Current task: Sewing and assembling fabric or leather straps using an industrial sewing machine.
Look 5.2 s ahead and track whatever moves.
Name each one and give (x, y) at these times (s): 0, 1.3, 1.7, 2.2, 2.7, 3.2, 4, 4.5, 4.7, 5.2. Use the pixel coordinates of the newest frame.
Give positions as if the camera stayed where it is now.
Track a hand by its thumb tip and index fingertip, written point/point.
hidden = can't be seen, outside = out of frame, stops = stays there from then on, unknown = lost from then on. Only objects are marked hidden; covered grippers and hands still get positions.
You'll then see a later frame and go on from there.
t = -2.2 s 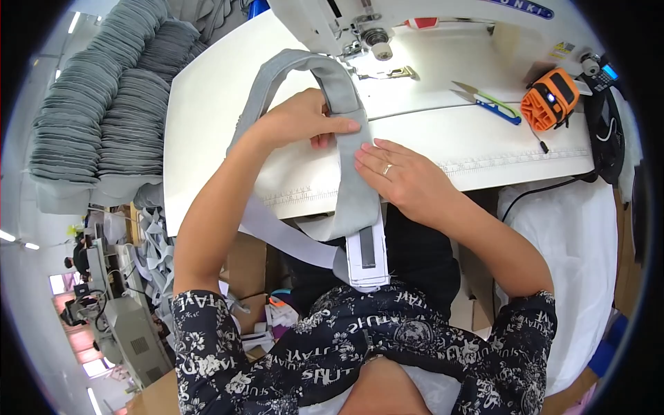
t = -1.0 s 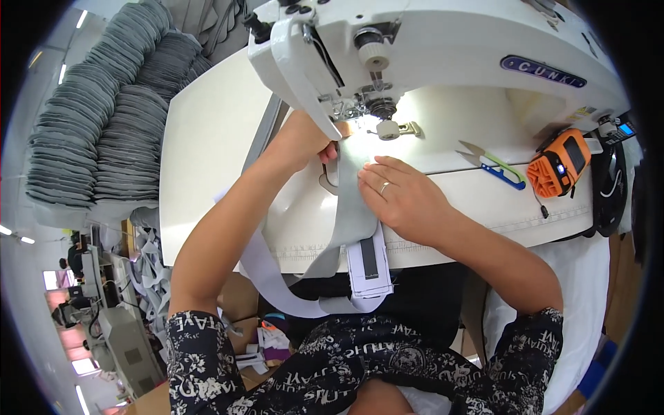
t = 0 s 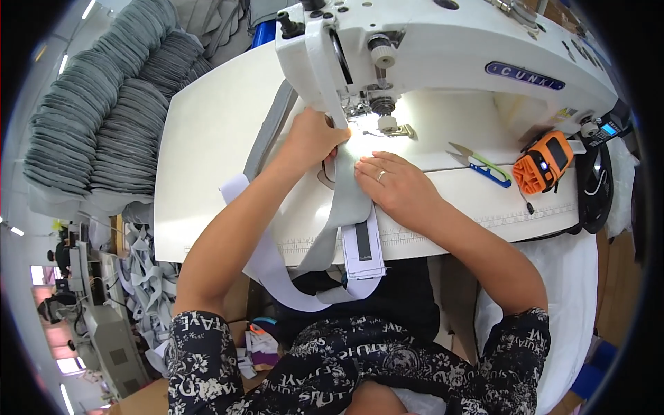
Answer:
grey fabric strap with white backing: (349, 182) (350, 213) (352, 217) (361, 227) (359, 225) (357, 185) (332, 201) (331, 209) (362, 221) (307, 203)
left hand: (348, 133)/(340, 129) (350, 282)/(345, 281) (354, 282)/(360, 285) (350, 225)/(349, 211) (364, 182)/(357, 158) (361, 220)/(365, 198) (309, 231)/(296, 219) (308, 285)/(299, 276) (288, 224)/(264, 203) (228, 279)/(241, 249)
right hand: (373, 187)/(365, 176) (363, 285)/(359, 275) (385, 280)/(377, 264) (392, 279)/(385, 262) (396, 282)/(385, 262) (393, 259)/(381, 236) (372, 263)/(366, 249) (342, 267)/(329, 252) (377, 262)/(354, 232) (385, 245)/(367, 226)

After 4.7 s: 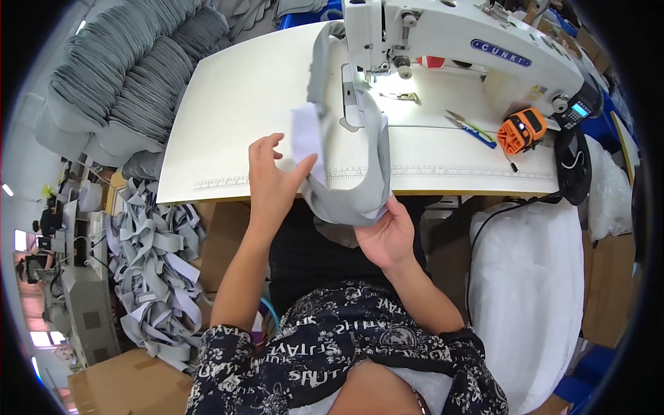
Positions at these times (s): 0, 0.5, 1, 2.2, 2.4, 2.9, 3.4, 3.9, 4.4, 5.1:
grey fabric strap with white backing: (376, 161) (339, 125) (344, 136) (364, 132) (360, 134) (364, 161) (358, 178) (360, 182) (367, 176) (377, 167)
left hand: (309, 160)/(288, 140) (251, 189)/(271, 160) (301, 228)/(290, 195) (343, 130)/(337, 109) (352, 117)/(344, 106) (362, 214)/(368, 222) (346, 263)/(354, 269) (355, 253)/(345, 270) (359, 218)/(350, 229) (383, 131)/(384, 110)
right hand: (388, 197)/(367, 171) (396, 177)/(382, 160) (359, 206)/(351, 189) (366, 198)/(343, 180) (343, 199)/(325, 197) (353, 217)/(344, 216) (359, 223)/(352, 222) (368, 227)/(358, 231) (377, 228)/(368, 233) (403, 235)/(393, 214)

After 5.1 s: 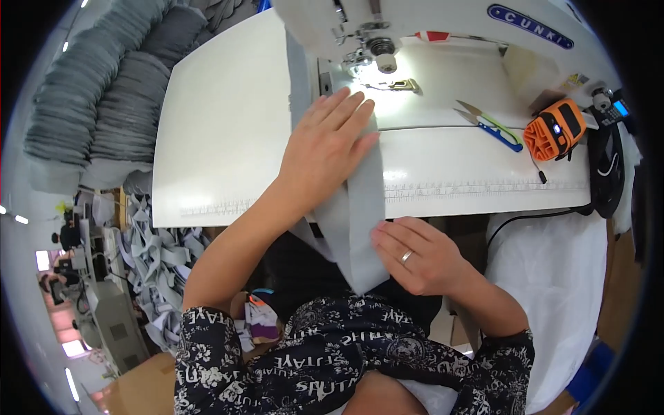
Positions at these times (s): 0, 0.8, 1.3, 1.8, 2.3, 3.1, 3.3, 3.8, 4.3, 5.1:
grey fabric strap with white backing: (365, 187) (352, 182) (355, 188) (357, 184) (359, 181) (361, 177) (362, 175) (359, 179) stops
left hand: (372, 137)/(371, 110) (318, 147)/(347, 128) (321, 159)/(349, 144) (324, 156)/(348, 145) (329, 158)/(350, 143) (317, 144)/(328, 127) (320, 141)/(337, 123) (334, 143)/(357, 123) (331, 144)/(364, 123) (367, 128)/(363, 109)
right hand: (398, 263)/(386, 241) (384, 273)/(373, 245) (384, 271)/(374, 246) (386, 266)/(376, 245) (385, 257)/(378, 247) (391, 258)/(380, 248) (393, 259)/(381, 246) (400, 267)/(387, 246) (392, 267)/(381, 251) (388, 251)/(378, 233)

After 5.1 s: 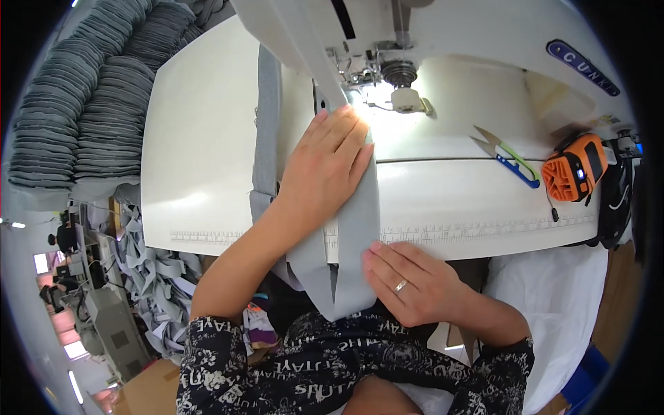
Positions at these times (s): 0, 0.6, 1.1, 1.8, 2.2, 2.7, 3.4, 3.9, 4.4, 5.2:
grey fabric strap with white backing: (360, 213) (352, 218) (338, 200) (349, 216) (353, 220) (351, 226) (358, 225) (357, 238) (352, 198) (346, 228)
left hand: (368, 151)/(364, 128) (360, 161)/(363, 134) (308, 202)/(301, 201) (350, 291)/(350, 276) (335, 291)/(343, 294) (348, 285)/(344, 292) (363, 169)/(360, 137) (360, 206)/(365, 169) (355, 130)/(348, 100) (322, 319)/(317, 298)
right hand: (387, 285)/(377, 269) (384, 253)/(374, 232) (380, 193)/(371, 174) (369, 268)/(365, 253) (366, 270)/(358, 263) (382, 280)/(376, 267) (384, 316)/(379, 309) (389, 291)/(380, 276) (393, 193)/(383, 179) (345, 318)/(341, 307)

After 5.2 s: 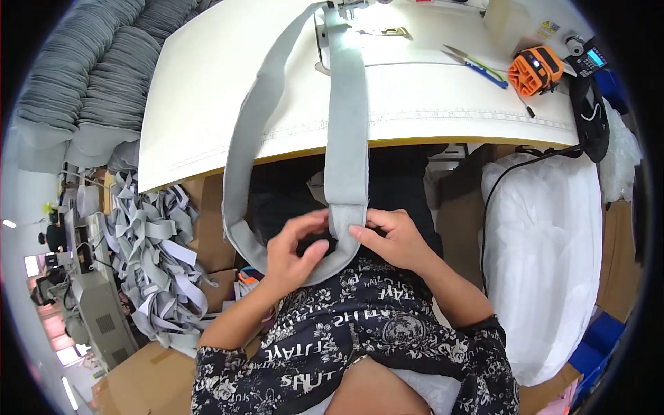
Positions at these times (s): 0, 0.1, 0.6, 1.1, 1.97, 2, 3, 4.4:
grey fabric strap with white backing: (348, 135) (354, 137) (354, 136) (352, 122) (355, 112) (354, 111) (358, 139) (366, 139)
left hand: (326, 242)/(320, 217) (332, 215)/(326, 200) (348, 187)/(334, 191) (340, 193)/(329, 196) (363, 76)/(352, 52) (361, 72)/(350, 50) (351, 121)/(363, 100) (351, 141)/(368, 116)
right hand: (352, 233)/(346, 225) (358, 231)/(352, 222) (382, 207)/(381, 190) (384, 209)/(373, 195) (386, 172)/(379, 155) (386, 165)/(380, 148) (349, 180)/(335, 197) (402, 140)/(382, 118)

